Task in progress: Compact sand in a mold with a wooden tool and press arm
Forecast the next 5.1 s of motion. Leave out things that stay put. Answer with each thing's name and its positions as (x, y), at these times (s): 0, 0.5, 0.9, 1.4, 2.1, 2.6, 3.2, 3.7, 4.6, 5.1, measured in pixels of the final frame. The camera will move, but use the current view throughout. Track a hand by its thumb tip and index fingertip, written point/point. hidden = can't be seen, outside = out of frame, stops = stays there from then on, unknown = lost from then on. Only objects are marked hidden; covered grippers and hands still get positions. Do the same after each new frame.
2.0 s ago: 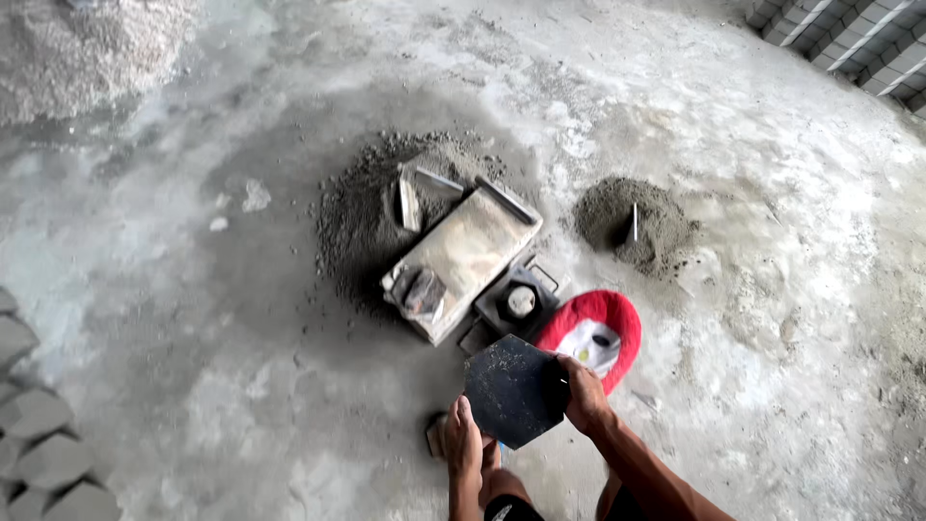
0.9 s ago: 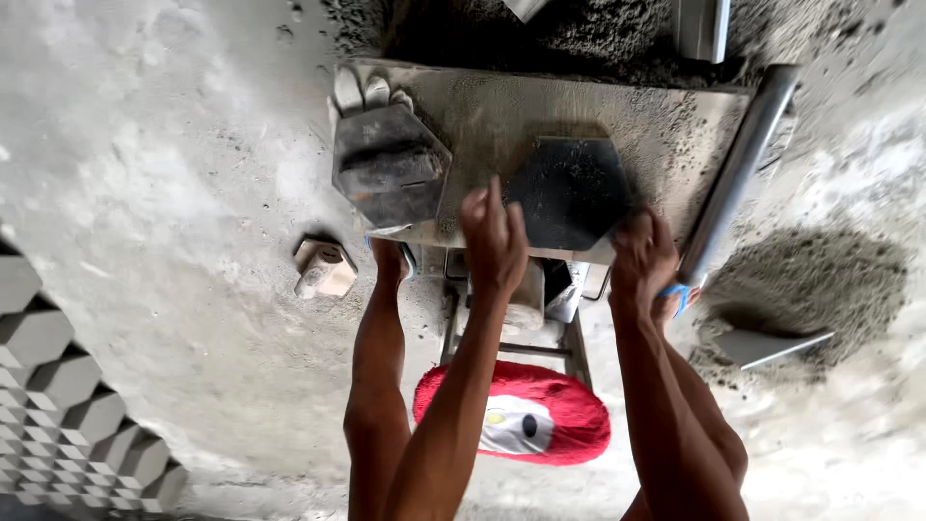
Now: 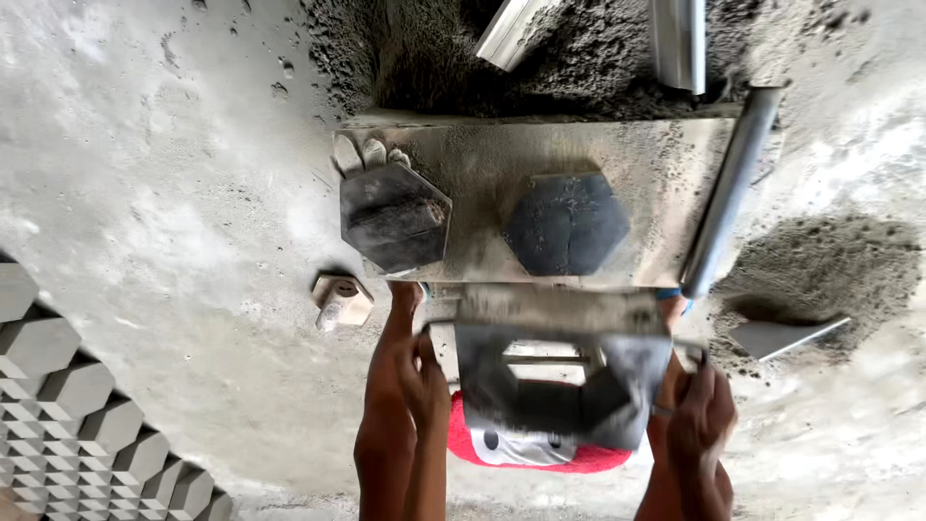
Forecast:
square metal mold with hexagonal cavity: (557, 373) (576, 235) (580, 194) (572, 244) stops
worn metal scraper: (514, 32) (514, 32) (514, 32) (514, 32) outside outside outside outside (531, 166) (536, 179)
gray metal scraper: (679, 46) (679, 46) (679, 46) (679, 46) outside outside outside outside (584, 279) (614, 373)
left hand: (426, 341)/(429, 340) (484, 247)/(456, 225) (505, 215)/(472, 188) (492, 255)/(466, 224) outside outside (494, 15)/(494, 7) (511, 69)/(489, 23) (512, 240)/(503, 204) (507, 244)/(505, 197)
right hand: (710, 333)/(696, 361) (720, 214)/(692, 223) (732, 165)/(720, 164) (718, 254)/(707, 249) (672, 5)/outside outside outside/(652, 5) (736, 15)/(717, 11) (616, 247)/(583, 223) (676, 330)/(668, 302)

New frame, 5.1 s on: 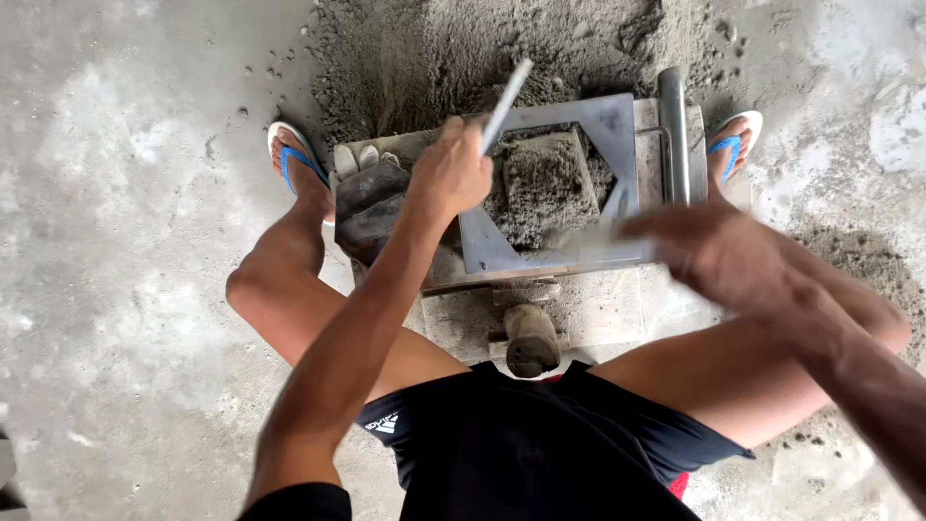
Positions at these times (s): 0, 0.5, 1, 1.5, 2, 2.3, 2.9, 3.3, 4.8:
worn metal scraper: (503, 107) (406, 55) (452, 197) (495, 138) (559, 128) (402, 183) (522, 29) hidden (528, 48)
gray metal scraper: (608, 249) (559, 25) (512, 65) (595, 102) (621, 223) (745, 215) (583, 3) hidden (640, 44)
wooden hexagonal tamper: (330, 394) (330, 394) (330, 394) (330, 394) (330, 394) (330, 394) (330, 394) (330, 394) (588, 154)
steel pipe: (673, 145) (673, 145) (673, 145) (673, 145) (673, 145) (673, 145) (673, 145) hidden (685, 159)
left hand: (486, 164)/(480, 130) (418, 104)/(400, 74) (463, 242)/(450, 222) (501, 199)/(483, 148) (515, 154)/(540, 116) (400, 231)/(396, 193) (502, 67)/(499, 62) (272, 210)/(265, 205) (633, 163)/(598, 114)
right hand: (662, 226)/(643, 196) (581, 39)/(571, 30) (544, 77)/(538, 80) (611, 139)/(575, 121) (618, 247)/(593, 247) (730, 229)/(756, 261) (610, 41)/(611, 25) (414, 102)/(426, 115) (677, 145)/(700, 129)

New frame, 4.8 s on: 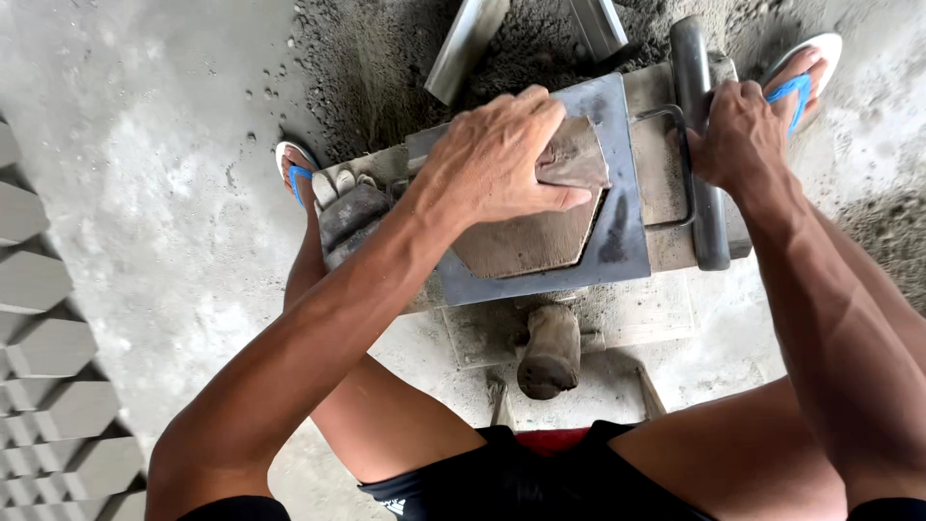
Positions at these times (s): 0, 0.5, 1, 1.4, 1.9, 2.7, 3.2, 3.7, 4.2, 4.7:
wooden hexagonal tamper: (528, 195) (531, 186) (530, 203) (519, 226) (526, 218) (533, 205) (194, 409) (337, 448) (299, 465) hidden
steel pipe: (700, 145) (650, 207) (588, 284) (562, 311) (605, 273) (687, 179) stops
left hand: (586, 198)/(536, 145) (596, 202)/(551, 145) (500, 205)/(487, 163) (495, 225)/(477, 195) (494, 216)/(473, 203) (560, 217)/(531, 166) (313, 304)/(228, 277) (377, 427)/(345, 414) (452, 306)/(414, 277) (788, 131)/(800, 49)

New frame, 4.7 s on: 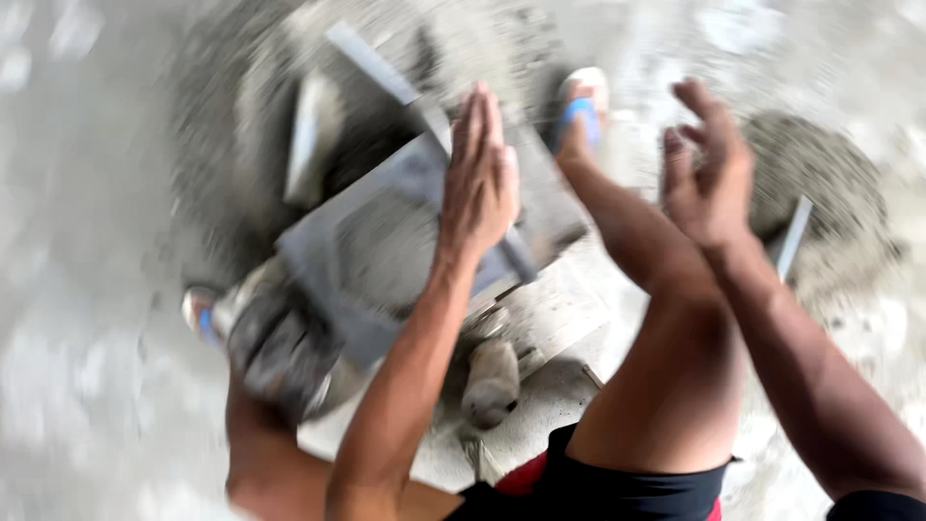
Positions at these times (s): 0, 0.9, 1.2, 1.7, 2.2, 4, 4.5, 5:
wide light metal scraper: (791, 239) (678, 320) (699, 294) (874, 195) (448, 226) (314, 178) (409, 244) (416, 240)
left hand: (498, 144)/(481, 95) (872, 203)/(886, 186) (877, 204)/(893, 185) (658, 163)/(690, 116) (329, 281)/(305, 251) (312, 263)/(289, 230) (307, 289)/(284, 255) (329, 269)/(308, 234)
right hand: (670, 134)/(680, 81) (676, 320)/(673, 319) (695, 291)/(691, 293) (813, 227)/(832, 236) (466, 254)/(489, 266) (381, 91)/(367, 89) (448, 243)/(463, 221) (448, 232)/(485, 197)

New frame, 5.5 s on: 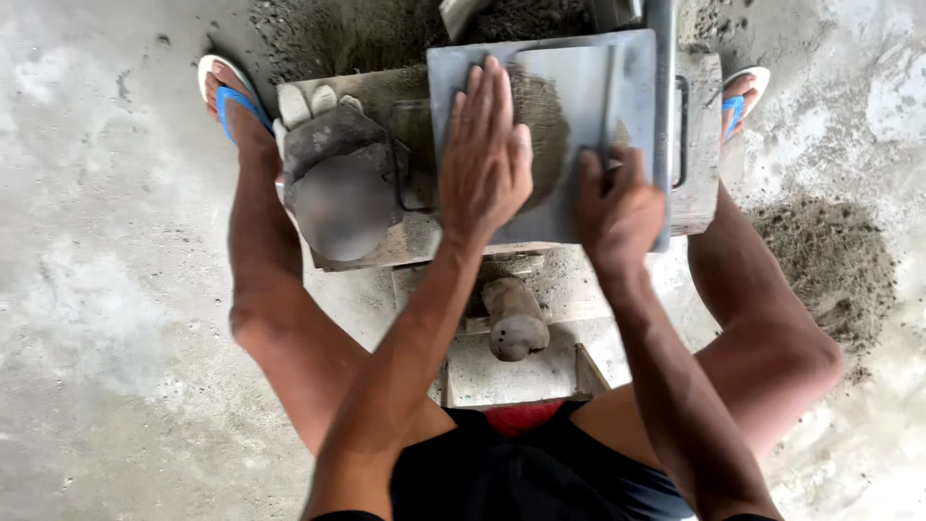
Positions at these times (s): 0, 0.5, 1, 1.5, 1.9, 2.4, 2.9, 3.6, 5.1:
wide light metal scraper: (576, 137) (918, 114) outside (845, 322) stops
steel pipe: (661, 116) (661, 116) (661, 116) (661, 116) (661, 116) (661, 116) (655, 123) (670, 178) (599, 202)
dark hexagonal press lid with handle: (342, 185) (342, 185) (342, 185) (342, 185) (367, 187) (330, 176) (554, 147) (552, 144) (568, 132)
left hand: (518, 123)/(501, 67) outside outside (841, 96)/(868, 61) (377, 155)/(355, 145) (372, 180)/(334, 165) (602, 178)/(585, 128) (599, 170)/(579, 126) (567, 225)/(517, 104)
right hand: (592, 152)/(606, 155) (910, 141)/(865, 162) (903, 364)/outside (838, 133)/(869, 102) (435, 164)/(430, 138) (672, 166)/(660, 157) (704, 162)/(702, 158) (708, 173)/(710, 157) (587, 171)/(590, 191)

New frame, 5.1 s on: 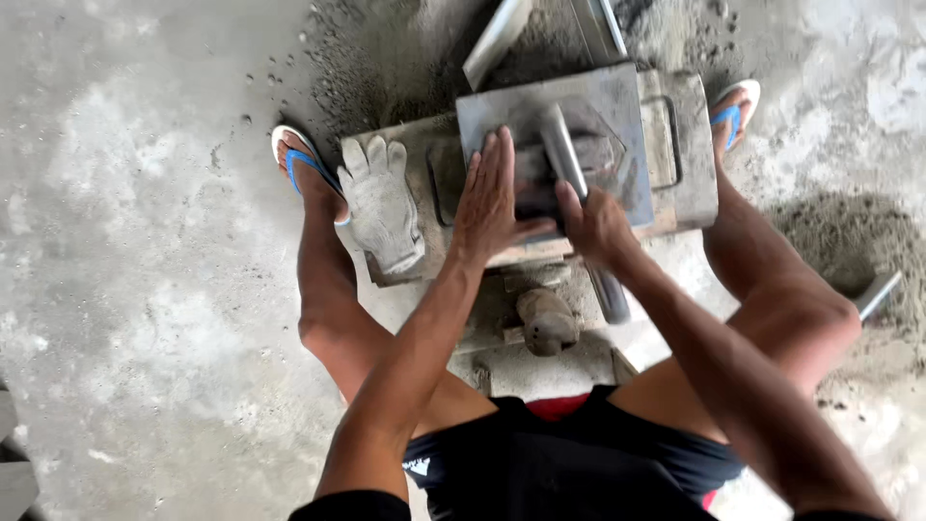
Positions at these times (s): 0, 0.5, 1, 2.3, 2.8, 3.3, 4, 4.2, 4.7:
square metal mold with hexagonal cavity: (554, 159) (554, 159) (554, 159) (539, 145) (573, 342) (550, 306) (523, 323) stops
steel pipe: (583, 213) (589, 229) (686, 220) (673, 205) stops
dark hexagonal press lid with handle: (557, 162) (556, 161) (556, 174) (534, 143) (575, 350) (572, 387) (566, 342) (538, 316) (398, 217)
left hand: (564, 236)/(510, 145) (561, 240)/(508, 147) (486, 170)/(441, 132) (430, 92)/(429, 111) (453, 317)/(464, 335) (469, 305)/(470, 310) (573, 372)/(569, 335) (538, 339)/(526, 295) (423, 230)/(397, 199)
right hand: (569, 188)/(578, 206) (565, 208)/(577, 236) (667, 190)/(650, 228) (644, 114)/(629, 121) (667, 293)/(637, 310) (643, 286)/(624, 290) (583, 373)/(568, 348) (544, 337)/(519, 313) (425, 228)/(398, 199)

